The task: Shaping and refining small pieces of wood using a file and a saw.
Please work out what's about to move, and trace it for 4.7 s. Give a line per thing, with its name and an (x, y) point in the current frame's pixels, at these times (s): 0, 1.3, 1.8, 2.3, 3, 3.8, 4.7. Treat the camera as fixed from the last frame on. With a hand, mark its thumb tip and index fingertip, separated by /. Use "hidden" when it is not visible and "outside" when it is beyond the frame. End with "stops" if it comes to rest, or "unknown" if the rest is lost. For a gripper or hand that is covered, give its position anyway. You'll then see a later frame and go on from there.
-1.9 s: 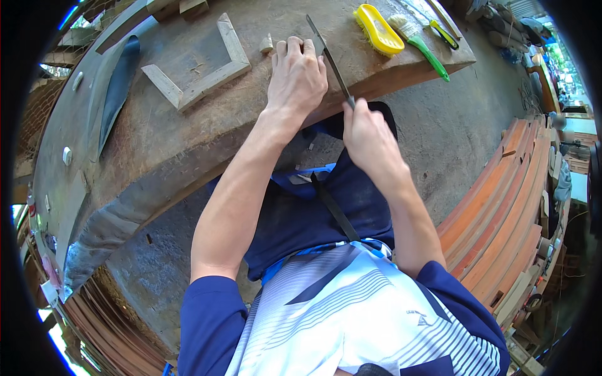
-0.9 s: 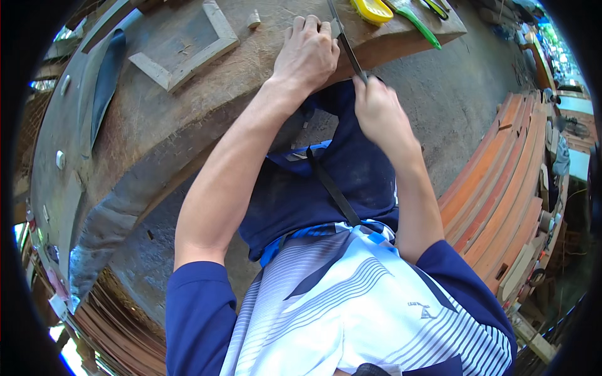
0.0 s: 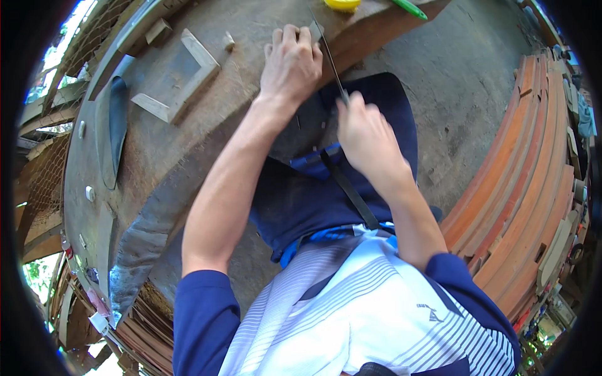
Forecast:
hand saw with dark wrapped handle: (335, 73) (323, 85) (337, 42) (342, 59) (323, 84) (335, 44) (339, 71)
short mitred wood strip: (307, 39) (292, 38) (318, 30) (309, 34) (311, 30) (315, 33) (306, 35)
left hand: (316, 45)/(306, 37) (304, 44)/(296, 35) (320, 41)/(313, 34) (321, 39)/(310, 29) (314, 35)/(306, 24) (320, 39)/(310, 26) (316, 41)/(305, 26)
right hand: (342, 103)/(352, 110) (330, 110)/(339, 112) (335, 77)/(337, 77) (344, 79)/(355, 86) (324, 97)/(331, 100) (334, 62)/(344, 71) (353, 91)/(349, 107)

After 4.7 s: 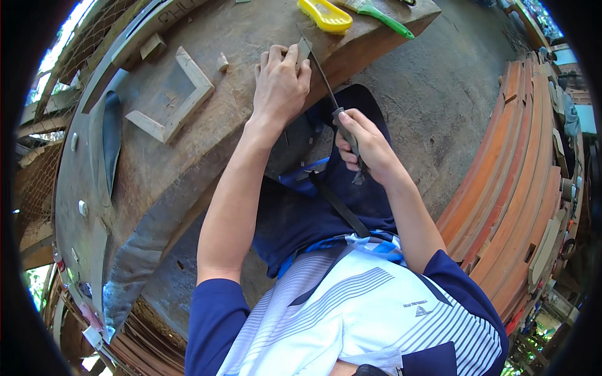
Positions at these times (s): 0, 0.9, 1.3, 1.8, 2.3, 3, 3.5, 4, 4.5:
hand saw with dark wrapped handle: (330, 93) (311, 65) (240, 166) (255, 223) (251, 127) (314, 61) (368, 69) (322, 54) (314, 45)
short mitred wood strip: (298, 56) (288, 63) (242, 154) (248, 210) (253, 131) (302, 107) (329, 113) (307, 58) (308, 56)
left hand: (307, 63)/(297, 48) (298, 79)/(286, 70) (242, 159)/(268, 152) (254, 221)/(266, 192) (252, 146)/(258, 139) (308, 114)/(296, 108) (333, 121)/(319, 107) (317, 63)/(303, 67) (314, 64)/(296, 48)
right hand: (343, 113)/(339, 128) (316, 83)/(308, 102) (307, 190)/(310, 170) (311, 224)/(323, 205) (283, 159)/(292, 156) (323, 111)/(311, 121) (348, 118)/(318, 119) (331, 83)/(335, 84) (329, 64)/(336, 77)

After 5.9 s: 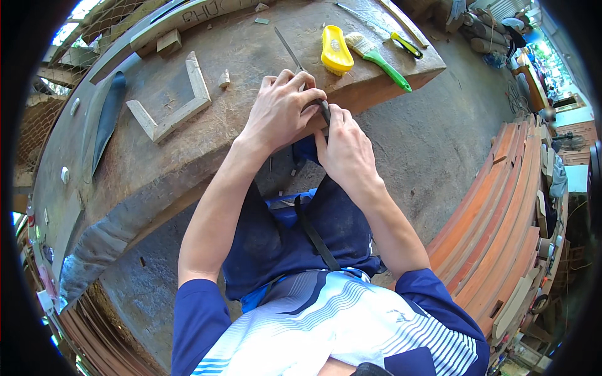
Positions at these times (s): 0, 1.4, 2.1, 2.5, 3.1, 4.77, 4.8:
hand saw with dark wrapped handle: (306, 75) (312, 77) (321, 108) (316, 103) (317, 112) (318, 116) (317, 108)
left hand: (315, 109)/(321, 97) (310, 99)/(297, 79) (309, 103)/(297, 83) (301, 100)/(292, 78) (303, 100)/(294, 79) (298, 95)/(293, 77) (300, 94)/(294, 76)
right hand: (323, 129)/(336, 109) (322, 118)/(331, 114) (328, 132)/(337, 135) (325, 133)/(333, 135) (328, 146)/(335, 149) (318, 125)/(326, 132) (319, 122)/(327, 128)

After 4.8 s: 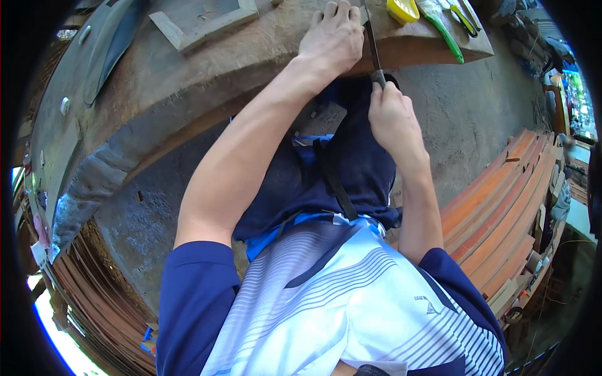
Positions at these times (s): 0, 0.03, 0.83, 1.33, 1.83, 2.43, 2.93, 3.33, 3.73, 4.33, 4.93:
hand saw with dark wrapped handle: (374, 55) (375, 46) (367, 25) (370, 46) (367, 27) (376, 52) (366, 31) (368, 47) (364, 56) (366, 63) (365, 61)
short mitred wood strip: (356, 21) (354, 16) (352, 9) (353, 17) (352, 15) (349, 15) (354, 16) (351, 18) (344, 12) stops
left hand: (357, 28)/(353, 10) (359, 28)/(355, 10) (353, 20)/(348, 5) (359, 28)/(350, 11) (352, 24)/(347, 11) (355, 25)/(347, 10) (356, 23)/(354, 10) (354, 24)/(354, 8) (347, 17)/(348, 4) (350, 22)/(344, 8) (348, 21)/(341, 8)
right hand: (374, 62)/(377, 72) (376, 60)/(379, 70) (366, 50)/(370, 62) (372, 70)/(376, 81) (368, 57)/(371, 69) (376, 74)/(377, 88) (368, 57)/(370, 70) (365, 71)/(370, 83) (364, 77)/(366, 87) (368, 90)/(372, 101) (370, 100)/(373, 108)

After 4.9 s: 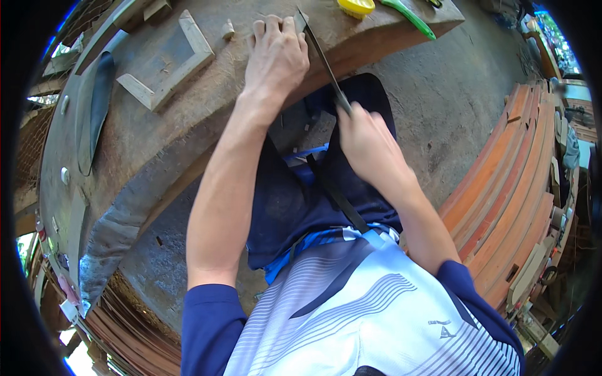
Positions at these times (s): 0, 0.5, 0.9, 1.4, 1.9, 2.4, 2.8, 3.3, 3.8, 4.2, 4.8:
hand saw with dark wrapped handle: (330, 73) (320, 52) (306, 39) (337, 74) (314, 55) (322, 73) (319, 86) (296, 92) (325, 34) (308, 14) (293, 36)
short mitred wood strip: (295, 28) (288, 25) (289, 25) (291, 26) (287, 28) (279, 28) (264, 61) (253, 92) (236, 102) (267, 122) (270, 121)
small wood offcut: hidden hidden hidden hidden hidden hidden hidden hidden (238, 59) (282, 83) (284, 85)
left hand: (302, 37)/(291, 25) (292, 33)/(284, 21) (294, 32)/(291, 16) (289, 28)/(285, 15) (291, 33)/(283, 24) (288, 31)/(276, 22) (271, 61)/(285, 68) (250, 107)/(279, 113) (221, 110)/(261, 121) (251, 127)/(283, 148) (276, 129)/(272, 142)
right hand: (345, 113)/(351, 119) (331, 85)/(335, 96) (317, 68)/(324, 78) (340, 104)/(341, 101) (329, 89)/(333, 95) (332, 103)/(342, 112) (339, 119)/(351, 126) (322, 129)/(329, 139) (336, 78)/(339, 113) (293, 79)/(295, 89) (290, 95)/(294, 92)

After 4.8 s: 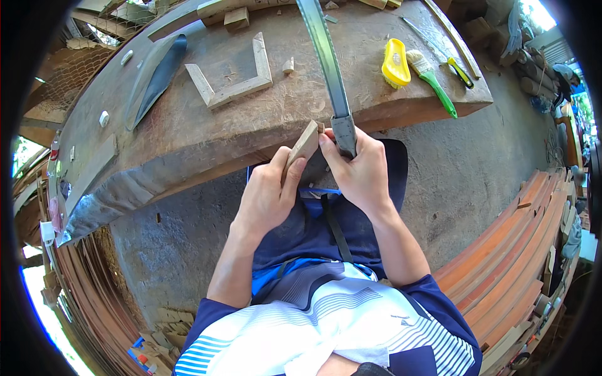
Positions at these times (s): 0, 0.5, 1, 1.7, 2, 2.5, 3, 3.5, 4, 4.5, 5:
hand saw with dark wrapped handle: (338, 94) (340, 99) (342, 110) (333, 148) (336, 156) (347, 138) (396, 138) (335, 83) (325, 52) (298, 55) (298, 55)
short mitred wood strip: (301, 152) (294, 174) (296, 181) (295, 208) (294, 199) (298, 196) (285, 196) (260, 176) (130, 121) (214, 81) (230, 99)
small wood offcut: (320, 129) (315, 154) (320, 164) (321, 202) (324, 190) (326, 185) (369, 183) hidden hidden hidden hidden
left hand: (303, 160)/(297, 169) (274, 172)/(292, 206) (296, 191)/(293, 194) (299, 224)/(279, 204) (298, 214)/(275, 200) (299, 207)/(284, 190) (295, 209)/(273, 200) (266, 188)/(243, 179) (137, 125)/(138, 129) (212, 86)/(213, 80) (161, 101)/(158, 80)
right hand: (321, 138)/(325, 137) (321, 155)/(319, 155) (318, 171)/(315, 167) (329, 206)/(315, 198) (319, 202)/(317, 183) (332, 178)/(329, 190) (378, 169)/(373, 184) (357, 108)/(371, 95) (351, 69)/(364, 62) (221, 117)/(222, 92) (237, 111)/(227, 113)

